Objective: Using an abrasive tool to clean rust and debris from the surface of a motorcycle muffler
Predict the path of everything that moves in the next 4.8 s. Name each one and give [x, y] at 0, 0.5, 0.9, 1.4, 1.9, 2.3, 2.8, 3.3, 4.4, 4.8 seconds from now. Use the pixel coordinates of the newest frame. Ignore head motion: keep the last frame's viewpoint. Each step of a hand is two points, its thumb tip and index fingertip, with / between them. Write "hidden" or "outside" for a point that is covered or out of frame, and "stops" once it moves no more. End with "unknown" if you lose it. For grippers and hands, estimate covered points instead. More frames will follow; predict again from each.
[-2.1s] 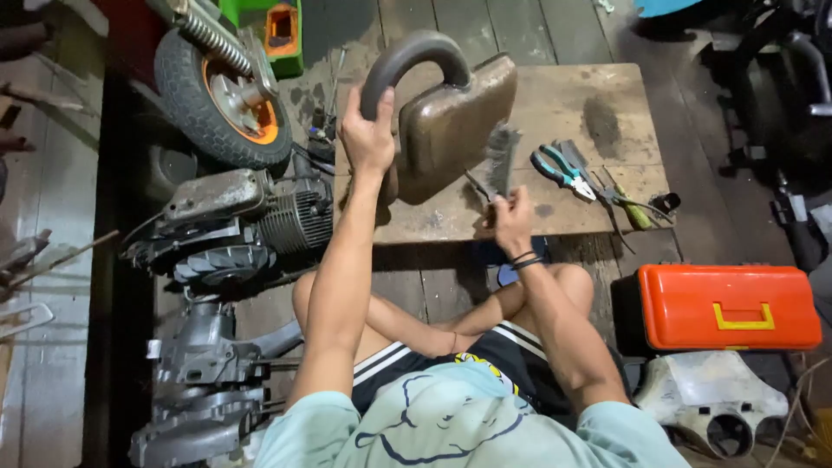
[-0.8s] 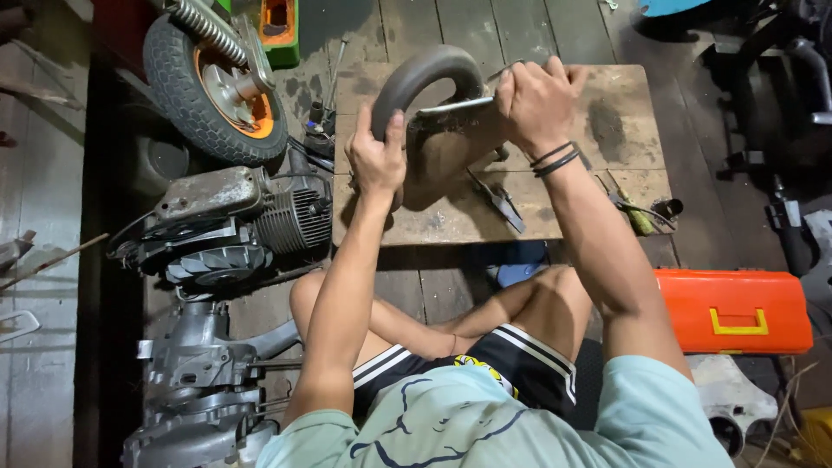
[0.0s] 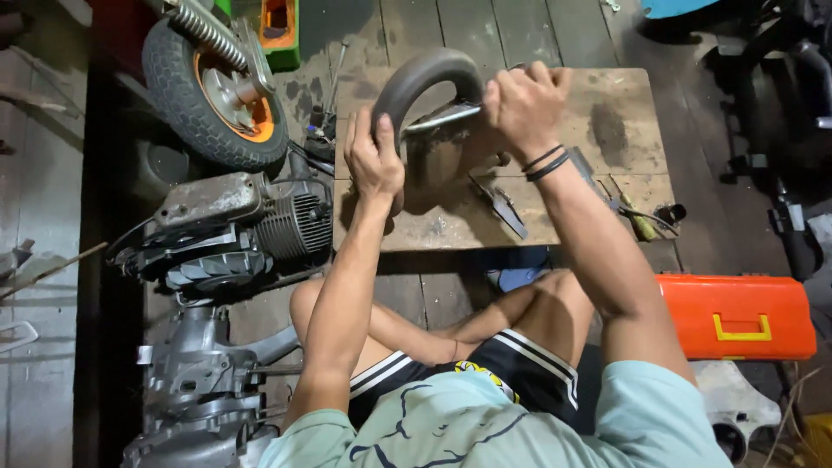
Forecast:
wire brush with red handle: [471, 112] [512, 94] [513, 94] [513, 93] [464, 114] [469, 108] [523, 89] [516, 92] [514, 87] [494, 93]
left hand: [380, 120]/[380, 103] [375, 114]/[374, 97] [372, 114]/[376, 98] [369, 114]/[377, 102] [369, 109]/[378, 100] [369, 108]/[374, 108] [369, 106]/[378, 114] [373, 109]/[379, 98] [367, 105]/[376, 99] [373, 120]/[365, 90]
right hand: [491, 82]/[501, 92] [539, 68]/[541, 89] [540, 68]/[545, 89] [544, 68]/[545, 85] [483, 86]/[491, 96] [492, 82]/[501, 89] [554, 65]/[560, 86] [543, 67]/[543, 85] [539, 73]/[543, 77] [521, 77]/[524, 83]

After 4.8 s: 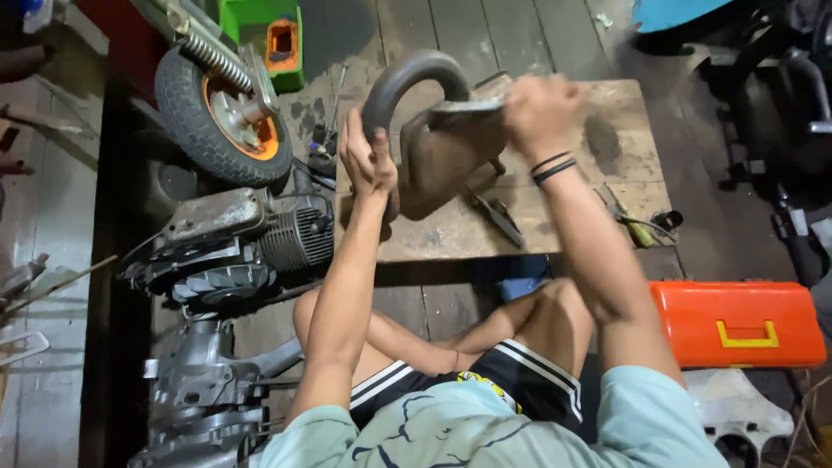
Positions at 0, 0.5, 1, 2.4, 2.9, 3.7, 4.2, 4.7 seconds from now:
wire brush with red handle: [494, 107] [462, 117] [468, 123] [488, 132] [488, 137] [521, 99] [514, 101] [502, 104]
left hand: [376, 132]/[370, 105] [405, 133]/[405, 116] [408, 140]/[406, 124] [414, 146]/[411, 126] [417, 147]/[410, 124] [388, 135]/[365, 107] [385, 131]/[368, 103] [385, 126]/[367, 97]
right hand: [519, 91]/[522, 97] [483, 88]/[490, 98] [481, 105]/[492, 105] [443, 151]/[435, 131] [441, 148]/[431, 135] [479, 118]/[472, 105] [470, 115]/[466, 105] [462, 129]/[448, 107]

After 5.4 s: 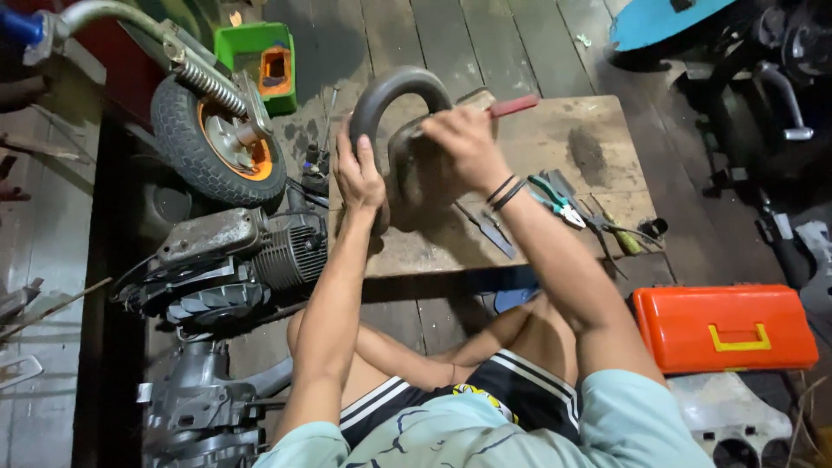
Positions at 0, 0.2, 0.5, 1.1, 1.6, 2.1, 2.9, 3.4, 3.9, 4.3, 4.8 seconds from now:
wire brush with red handle: [476, 117] [495, 111] [510, 104] [462, 122] [492, 105] [484, 115] [460, 122] [504, 105] [467, 124] [459, 119] [496, 113]
right hand: [449, 138]/[422, 127] [472, 123]/[451, 111] [481, 122]/[468, 99] [421, 153]/[404, 144] [461, 120]/[442, 112] [443, 127]/[426, 122] [417, 150]/[400, 141] [472, 118]/[459, 100] [422, 151]/[413, 124] [414, 145]/[395, 128] [467, 124]/[445, 110]

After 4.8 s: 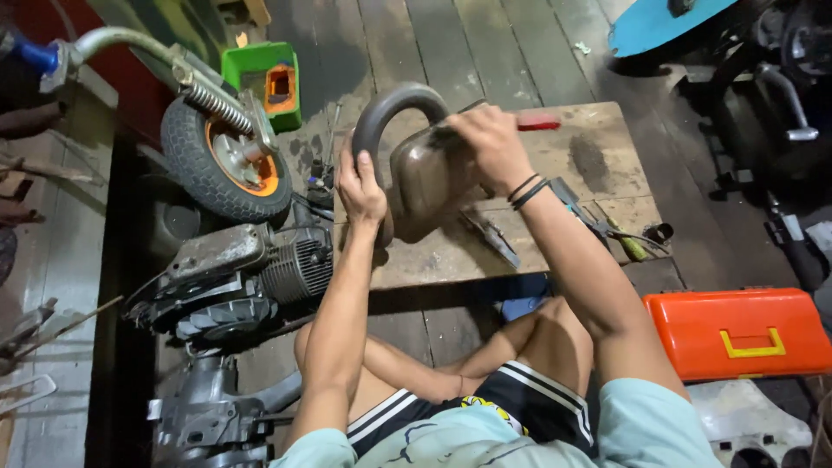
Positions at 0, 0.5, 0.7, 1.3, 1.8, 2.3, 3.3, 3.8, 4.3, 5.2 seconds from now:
wire brush with red handle: [499, 124] [493, 123] [481, 125] [463, 132] [470, 130] [504, 118] [459, 143] [497, 116] [475, 131] [460, 137]
right hand: [470, 135]/[448, 122] [447, 163]/[430, 127] [447, 141]/[420, 128] [430, 158]/[406, 142] [435, 159]/[416, 141] [467, 135]/[455, 114] [422, 174]/[406, 159] [463, 136]/[440, 111] [427, 158]/[415, 138] [422, 167]/[401, 152]

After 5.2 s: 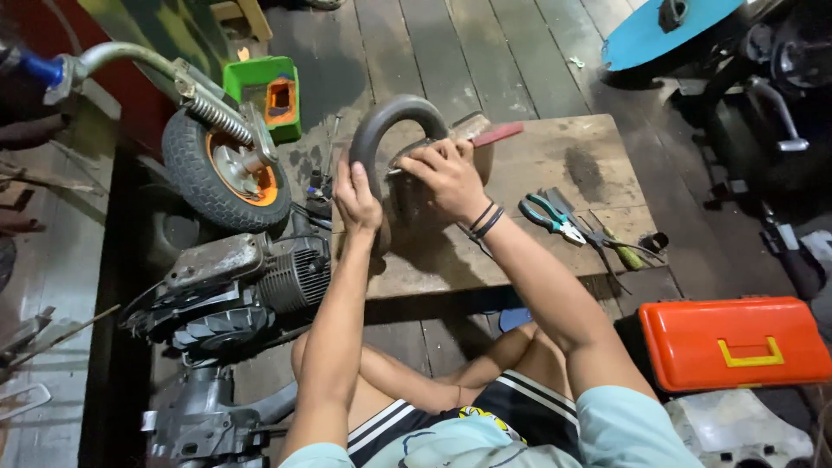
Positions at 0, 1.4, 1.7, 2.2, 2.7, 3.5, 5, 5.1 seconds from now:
wire brush with red handle: [458, 148] [492, 128] [464, 139] [495, 129] [479, 143] [478, 137] [479, 142] [496, 133]
right hand: [420, 178]/[399, 164] [460, 145]/[435, 128] [433, 161]/[401, 149] [457, 150]/[438, 128] [449, 164]/[426, 141] [441, 166]/[416, 135] [449, 178]/[424, 142] [462, 152]/[446, 127]

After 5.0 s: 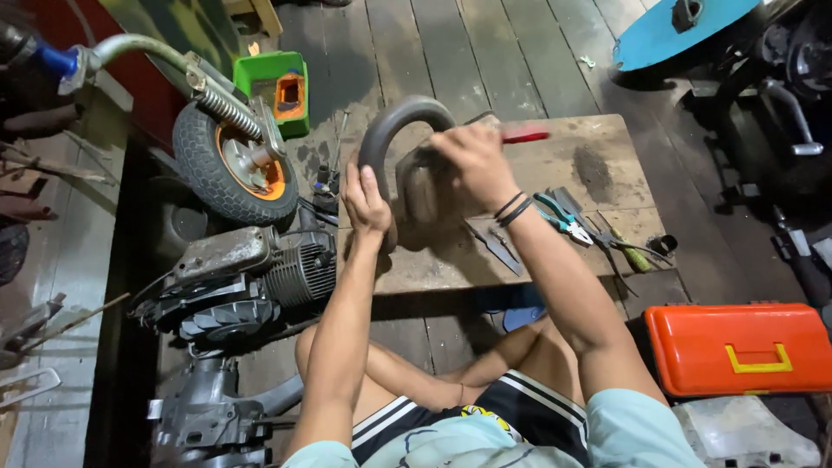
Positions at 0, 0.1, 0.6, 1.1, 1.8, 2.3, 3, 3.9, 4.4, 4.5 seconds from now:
wire brush with red handle: [486, 139] [504, 131] [470, 146] [467, 152] [461, 148] [480, 144] [464, 148] [473, 140] [497, 124] [483, 134]
right hand: [456, 175]/[431, 138] [469, 149]/[453, 123] [430, 169]/[406, 153] [432, 178]/[411, 162] [414, 175]/[397, 166] [448, 161]/[431, 138] [418, 173]/[403, 164] [437, 162]/[412, 145] [454, 139]/[437, 120] [442, 151]/[422, 132]

